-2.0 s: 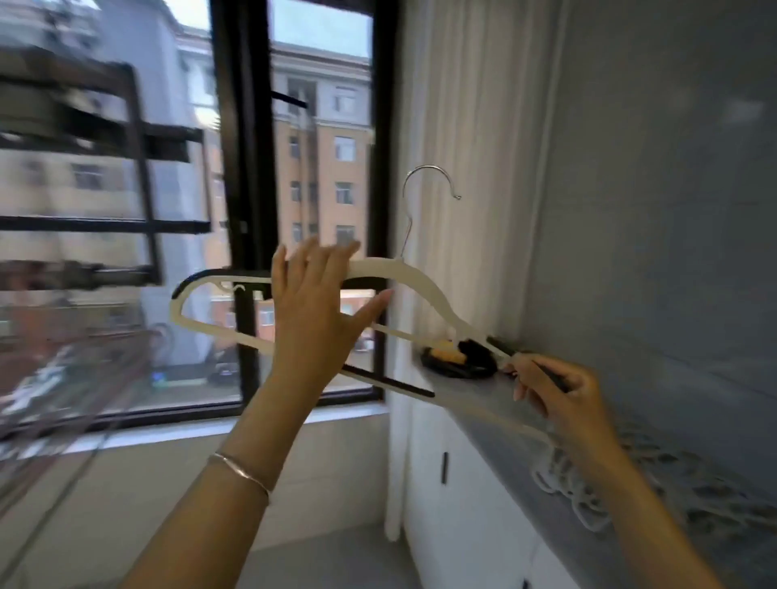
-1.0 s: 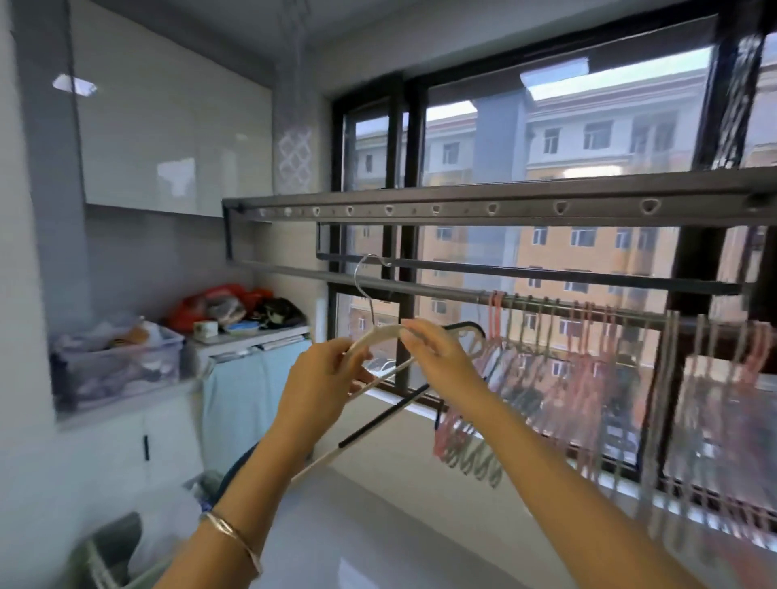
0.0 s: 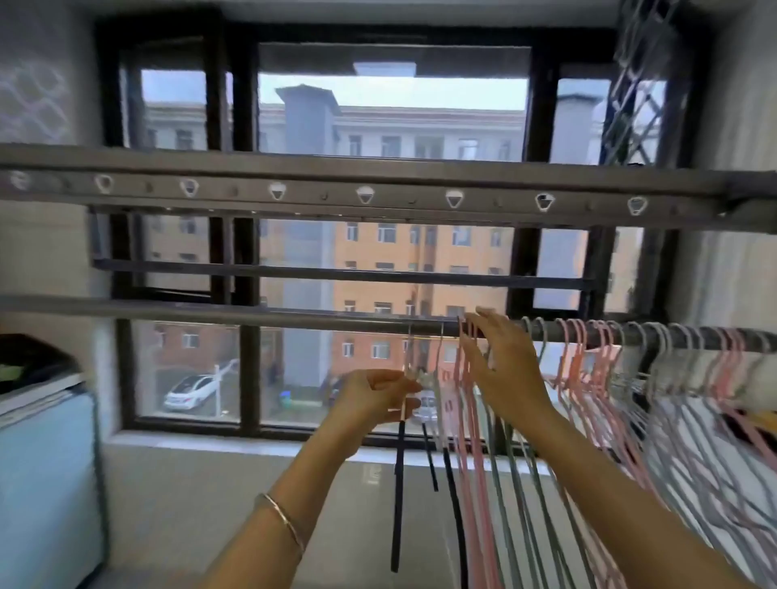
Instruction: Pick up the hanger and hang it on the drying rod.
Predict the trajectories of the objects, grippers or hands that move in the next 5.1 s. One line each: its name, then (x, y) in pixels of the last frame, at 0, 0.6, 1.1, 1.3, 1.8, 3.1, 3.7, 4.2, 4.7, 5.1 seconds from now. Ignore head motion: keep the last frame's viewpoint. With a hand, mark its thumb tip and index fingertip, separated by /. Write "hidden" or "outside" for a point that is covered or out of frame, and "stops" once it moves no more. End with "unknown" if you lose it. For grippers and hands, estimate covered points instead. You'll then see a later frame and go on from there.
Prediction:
left hand: (415, 376)/(418, 380) (565, 396)/(501, 314) outside outside outside outside outside outside outside outside
right hand: (465, 335)/(464, 311) (603, 378)/(593, 345) outside outside outside outside outside outside outside outside

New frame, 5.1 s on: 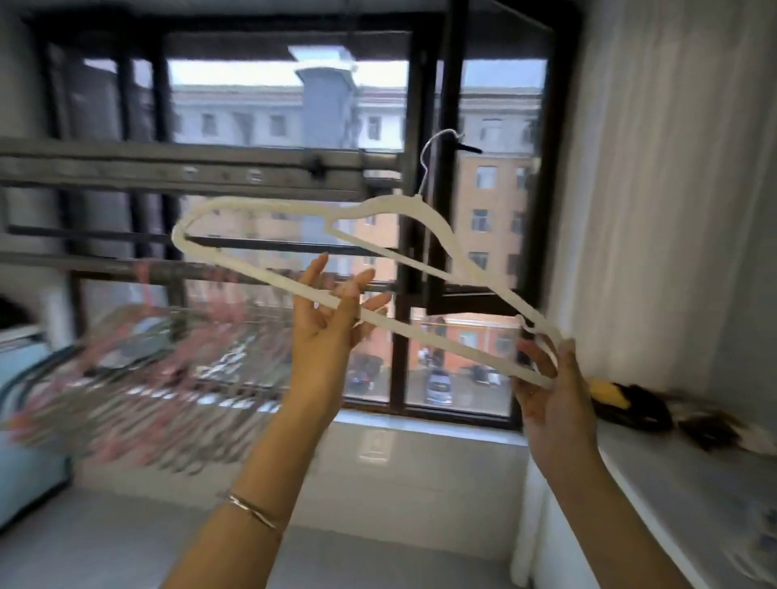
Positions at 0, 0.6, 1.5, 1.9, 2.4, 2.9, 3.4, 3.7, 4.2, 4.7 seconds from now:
white plastic hanger: (382, 273) outside outside outside outside (20, 328) (64, 330) (77, 331) (58, 323) hidden
left hand: (335, 286)/(313, 256) outside outside outside outside/(29, 242) (79, 230)/(73, 242) (114, 267)/(130, 257) (122, 271)/(135, 258) (188, 266)/(199, 233) (600, 440)/(590, 377)
right hand: (555, 340)/(525, 332) (156, 281)/(132, 289) outside outside (27, 295)/(37, 294) (53, 304)/(63, 302) (75, 306)/(104, 300) (107, 301)/(115, 292) (246, 324)/(256, 305) (734, 562)/(770, 530)

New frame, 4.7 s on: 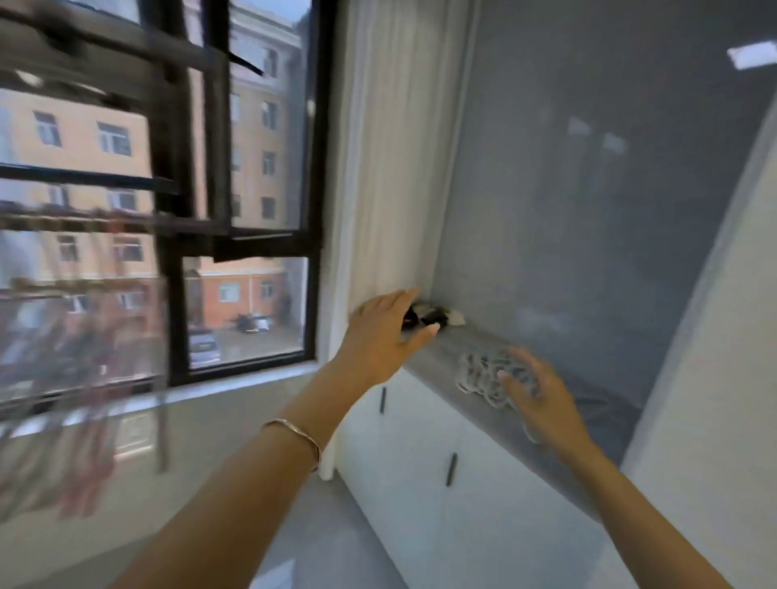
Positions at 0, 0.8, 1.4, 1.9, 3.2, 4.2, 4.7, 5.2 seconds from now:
white plastic hanger: hidden (551, 388) (556, 369) (486, 301) hidden hidden hidden outside
left hand: (438, 325)/(417, 283) (504, 389)/(499, 376) (514, 375)/(501, 362) (441, 282)/(447, 289) unknown
right hand: (497, 371)/(505, 349) (528, 405)/(538, 404) (546, 392)/(543, 394) (480, 348)/(478, 340) unknown

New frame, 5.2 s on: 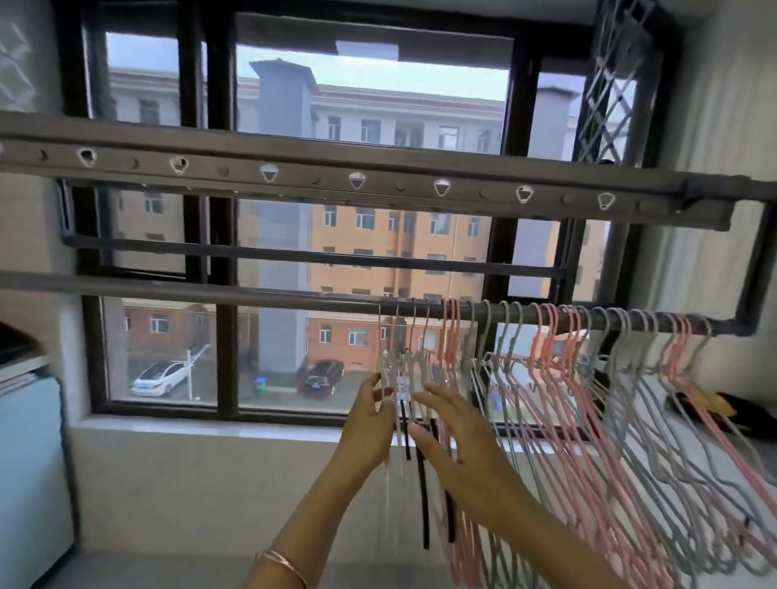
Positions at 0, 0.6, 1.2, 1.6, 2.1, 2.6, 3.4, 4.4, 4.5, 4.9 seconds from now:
left hand: (392, 393)/(388, 368) outside/(746, 389) outside outside outside outside outside outside outside unknown
right hand: (408, 422)/(406, 383) outside outside outside outside outside outside outside outside outside

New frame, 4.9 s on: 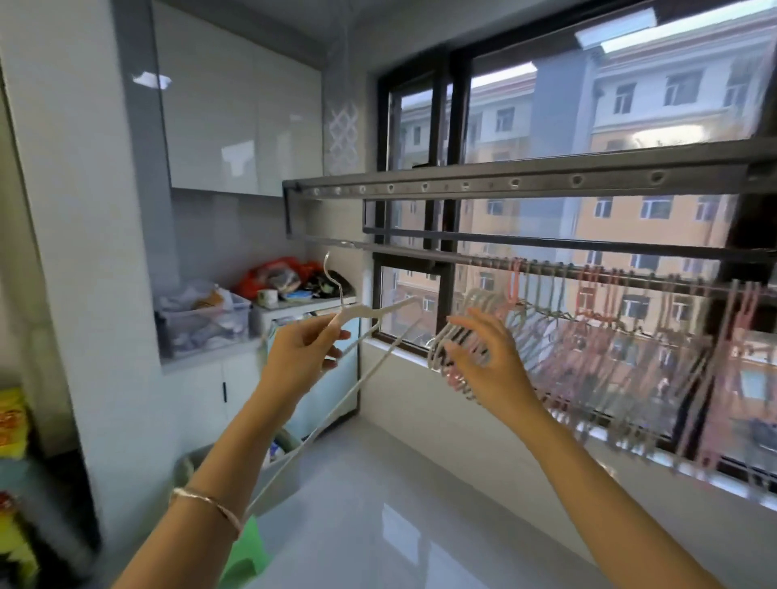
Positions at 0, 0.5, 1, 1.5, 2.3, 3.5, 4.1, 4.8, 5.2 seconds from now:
white plastic hanger: (340, 376) (368, 356) (420, 327) (451, 324) hidden hidden hidden hidden hidden
left hand: (336, 319)/(347, 317) (381, 324)/(388, 324) (435, 286)/(438, 288) (458, 281)/(463, 282) (525, 311)/(515, 269) unknown
right hand: (444, 340)/(443, 315) (451, 314)/(449, 300) (456, 312)/(461, 297) (457, 303)/(464, 294) (542, 341)/(561, 317) unknown

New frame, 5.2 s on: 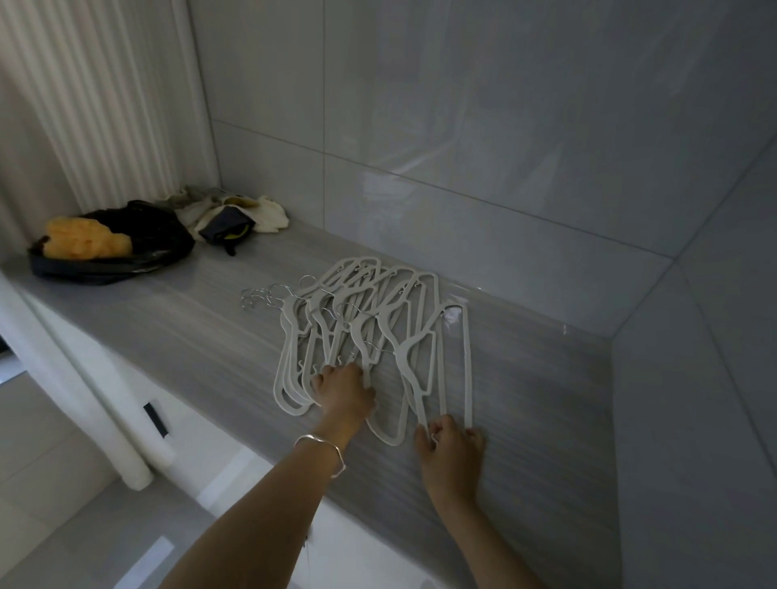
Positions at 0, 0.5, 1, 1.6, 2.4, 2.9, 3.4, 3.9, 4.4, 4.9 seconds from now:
white plastic hanger: (435, 364) (443, 356) (423, 342) (452, 344) outside hidden hidden hidden hidden hidden
left hand: (368, 386)/(358, 373) (369, 375)/(362, 360) (376, 376)/(367, 358) (349, 368)/(340, 358) unknown
right hand: (418, 423)/(422, 437) (433, 405)/(438, 400) (418, 396)/(424, 388) (442, 401)/(445, 399) (272, 517)/(219, 535) unknown

